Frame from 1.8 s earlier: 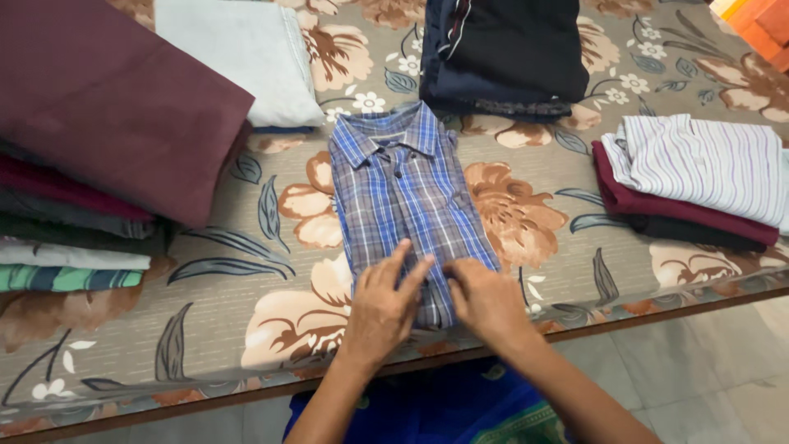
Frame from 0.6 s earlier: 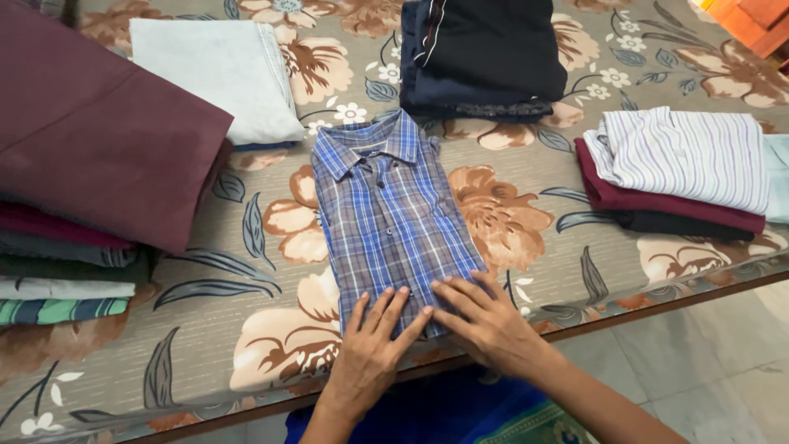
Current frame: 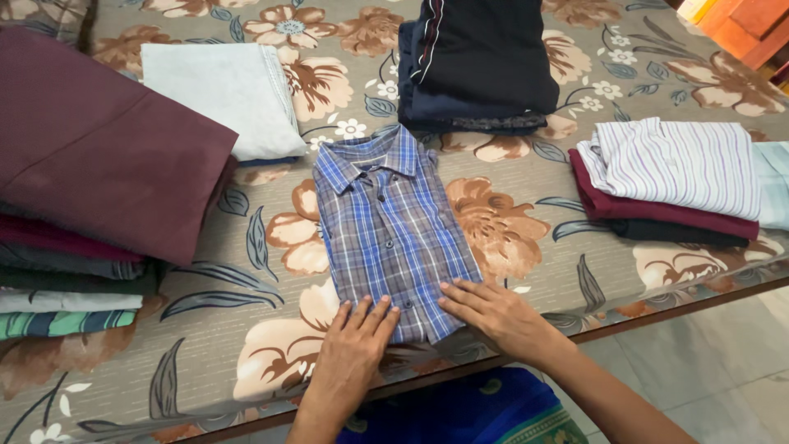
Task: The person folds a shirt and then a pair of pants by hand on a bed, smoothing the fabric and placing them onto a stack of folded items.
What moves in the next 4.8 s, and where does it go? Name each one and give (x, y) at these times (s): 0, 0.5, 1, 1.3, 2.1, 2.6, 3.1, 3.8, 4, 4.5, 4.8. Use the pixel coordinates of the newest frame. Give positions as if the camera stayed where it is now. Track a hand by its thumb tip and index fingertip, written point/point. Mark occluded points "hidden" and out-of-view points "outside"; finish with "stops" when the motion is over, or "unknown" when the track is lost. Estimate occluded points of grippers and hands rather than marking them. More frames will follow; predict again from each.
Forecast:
left hand: (379, 337)/(397, 300) (435, 268)/(406, 223) (433, 266)/(403, 222) (380, 213)/(348, 187) (375, 226)/(344, 199) (392, 252)/(369, 220) (393, 248)/(368, 209) (394, 250)/(373, 217) stops
right hand: (468, 322)/(440, 295) (421, 244)/(410, 214) (413, 188)/(424, 176) (412, 186)/(431, 158) (420, 207)/(427, 182) (396, 239)/(399, 212) (416, 234)/(417, 194) (404, 240)/(397, 208) (410, 229)/(418, 200) (409, 228)/(422, 199) (405, 233)/(399, 208)

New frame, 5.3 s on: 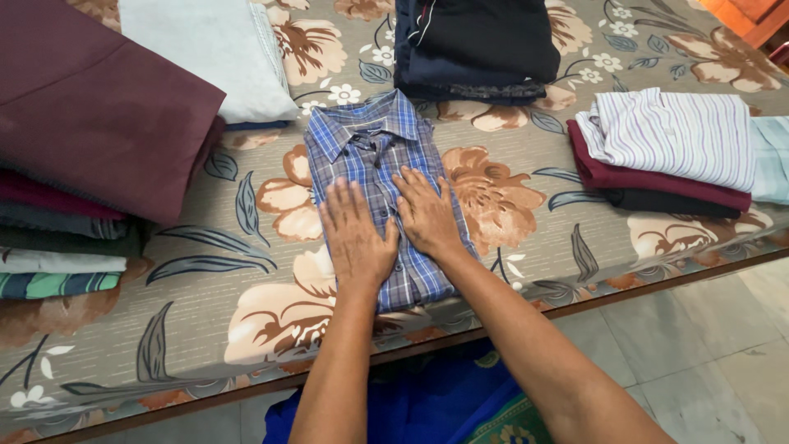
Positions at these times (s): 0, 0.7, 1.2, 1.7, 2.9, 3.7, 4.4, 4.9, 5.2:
left hand: (390, 218)/(350, 184) (386, 214)/(331, 192) (371, 201)/(319, 186) (384, 201)/(341, 173) (386, 206)/(354, 184) (391, 242)/(372, 207) (390, 239)/(379, 207) (389, 239)/(378, 209) (387, 239)/(366, 201)
right hand: (400, 200)/(396, 177) (403, 191)/(422, 163) (417, 180)/(443, 152) (400, 189)/(407, 155) (397, 204)/(402, 170) (402, 256)/(398, 216) (402, 250)/(412, 246) (401, 247)/(409, 242) (400, 266)/(401, 254)

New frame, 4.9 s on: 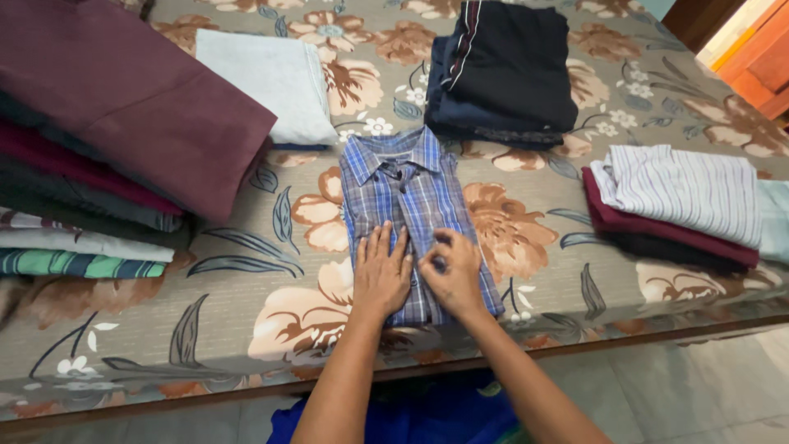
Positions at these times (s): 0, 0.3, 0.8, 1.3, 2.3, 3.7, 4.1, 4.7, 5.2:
left hand: (409, 257)/(401, 229) (407, 257)/(391, 220) (409, 256)/(412, 228) (408, 257)/(411, 230) (412, 347)/(390, 283) (384, 325)/(390, 310) (396, 373)/(410, 362) (365, 170)/(323, 156) (375, 223)/(343, 207)
right hand: (420, 265)/(427, 261) (418, 283)/(419, 271) (440, 334)/(432, 313) (433, 267)/(430, 248) (417, 274)/(416, 238) (463, 308)/(446, 286) (508, 361)/(480, 343) (431, 164)/(434, 138) (451, 198)/(460, 190)

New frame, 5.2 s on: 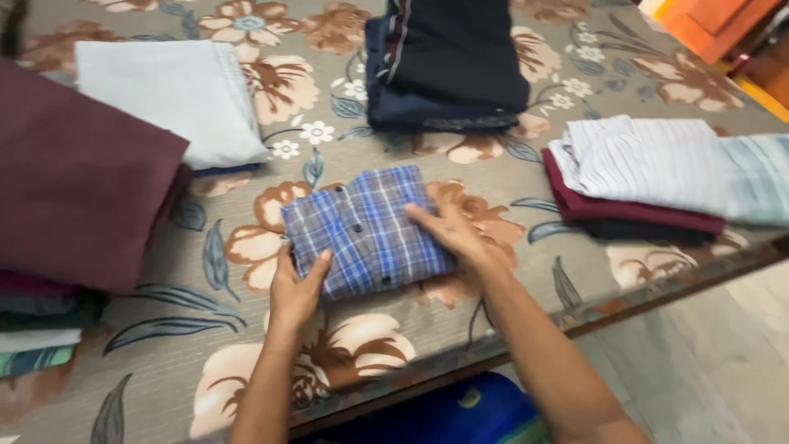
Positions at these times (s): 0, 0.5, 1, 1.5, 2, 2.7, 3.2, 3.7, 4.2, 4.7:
blue and grey plaid shirt: (367, 233) (396, 256) (527, 203) (722, 169) (780, 150) (732, 162) stops
left hand: (327, 251)/(291, 235) (363, 272)/(331, 256) (505, 213)/(484, 183) (690, 186)/(656, 140) (750, 188)/(743, 140) (716, 197)/(706, 149) (571, 164)/(551, 115) (369, 168)/(333, 121) (202, 202)/(157, 149) (45, 283)/(12, 197)
right hand: (409, 210)/(420, 195) (448, 248)/(453, 215) (597, 207)/(606, 170) outside outside (734, 176)/(767, 147) (582, 156)/(604, 113) (372, 171)/(368, 122) (201, 202)/(169, 148) (79, 300)/(84, 205)

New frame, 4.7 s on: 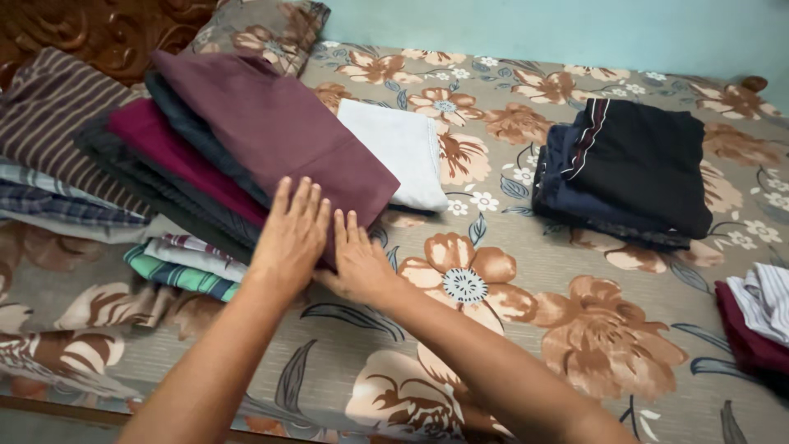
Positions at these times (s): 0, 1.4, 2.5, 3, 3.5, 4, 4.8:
maroon pants: (286, 142) (491, 316) (492, 331) (506, 339) (568, 361) (542, 343) (510, 327)
left hand: (313, 254)/(324, 196) (516, 383)/(525, 368) (437, 315)/(402, 302) (458, 347)/(437, 316) (453, 278)/(424, 275) (431, 284)/(417, 261) (498, 342)/(481, 287)
right hand: (318, 273)/(343, 211) (610, 279)/(587, 283) (592, 274)/(596, 253) (460, 274)/(475, 260) (742, 361)/(719, 334) (717, 338)/(720, 309) (724, 401)/(714, 367)

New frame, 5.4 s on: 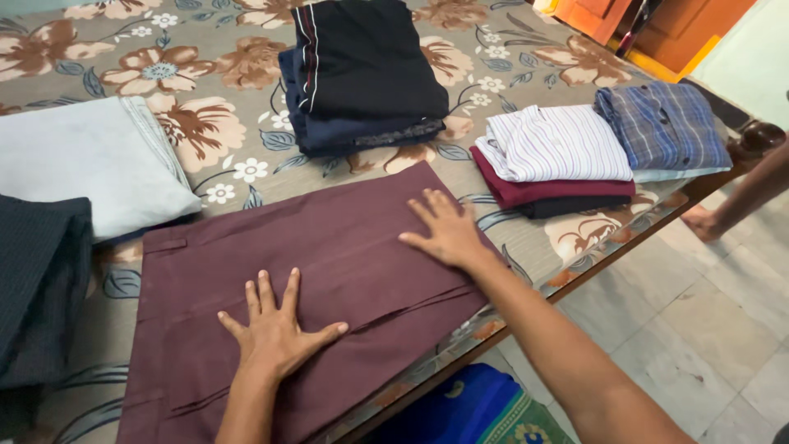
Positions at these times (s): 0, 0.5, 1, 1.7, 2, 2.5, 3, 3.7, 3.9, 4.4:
left hand: (345, 331)/(291, 272) (354, 312)/(304, 268) (340, 356)/(307, 272) (296, 306)/(294, 295) (262, 337)/(283, 301) (122, 420)/(125, 381) (280, 322)/(231, 290) (287, 310)/(231, 282) (354, 269)/(311, 233) (285, 296)/(225, 273)
right hand: (401, 239)/(412, 199) (311, 245)/(307, 214) (375, 332)/(359, 271) (369, 268)/(366, 264) (377, 323)/(365, 292) (357, 350)/(346, 304) (422, 249)/(428, 213) (394, 251)/(404, 212) (395, 247)/(406, 211) (400, 244)/(409, 208)

